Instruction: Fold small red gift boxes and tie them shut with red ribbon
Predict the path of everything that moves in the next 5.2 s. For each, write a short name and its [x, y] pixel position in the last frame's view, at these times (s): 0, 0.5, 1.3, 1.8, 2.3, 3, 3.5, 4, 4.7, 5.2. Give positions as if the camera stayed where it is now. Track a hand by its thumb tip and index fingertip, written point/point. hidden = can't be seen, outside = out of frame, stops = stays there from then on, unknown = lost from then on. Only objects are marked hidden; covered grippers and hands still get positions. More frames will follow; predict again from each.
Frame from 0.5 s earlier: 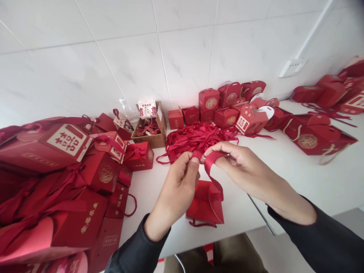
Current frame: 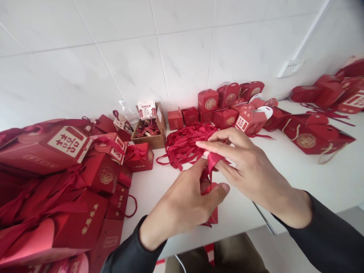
small red gift box: [209, 205] [209, 205] [209, 205] [201, 200] [201, 199] [202, 202] [211, 207] [214, 208] [216, 211] [216, 211]
red satin ribbon: [212, 162] [201, 169] [200, 190] [199, 179] [197, 192] [199, 193] [202, 197] [211, 205] [216, 199] [205, 173]
left hand: [224, 182]/[214, 182] [199, 160]/[205, 185] [193, 186]/[207, 172] [194, 184]/[202, 172] [167, 183]/[175, 194] [188, 189]/[188, 196] [186, 194]/[187, 207] [181, 211]/[178, 230] [184, 179]/[192, 182] [197, 146]/[207, 153]
right hand: [220, 153]/[199, 142] [207, 169]/[200, 157] [204, 171]/[198, 176] [205, 171]/[210, 180] [222, 186]/[219, 184] [209, 187]/[212, 195] [220, 190]/[207, 183] [238, 191]/[235, 193] [227, 193]/[219, 168] [214, 190]/[206, 156]

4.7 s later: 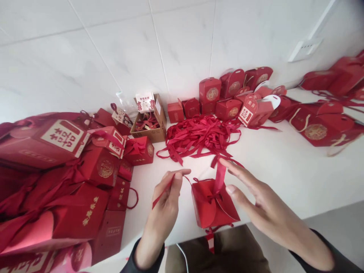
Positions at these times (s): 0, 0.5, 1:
red satin ribbon: [215, 193] [203, 167] [211, 186]
left hand: [182, 173]/[191, 175] [195, 140]/[206, 147] [186, 149]/[196, 151]
right hand: [226, 187]/[219, 161] [212, 184]/[204, 149] [233, 169]/[223, 151]

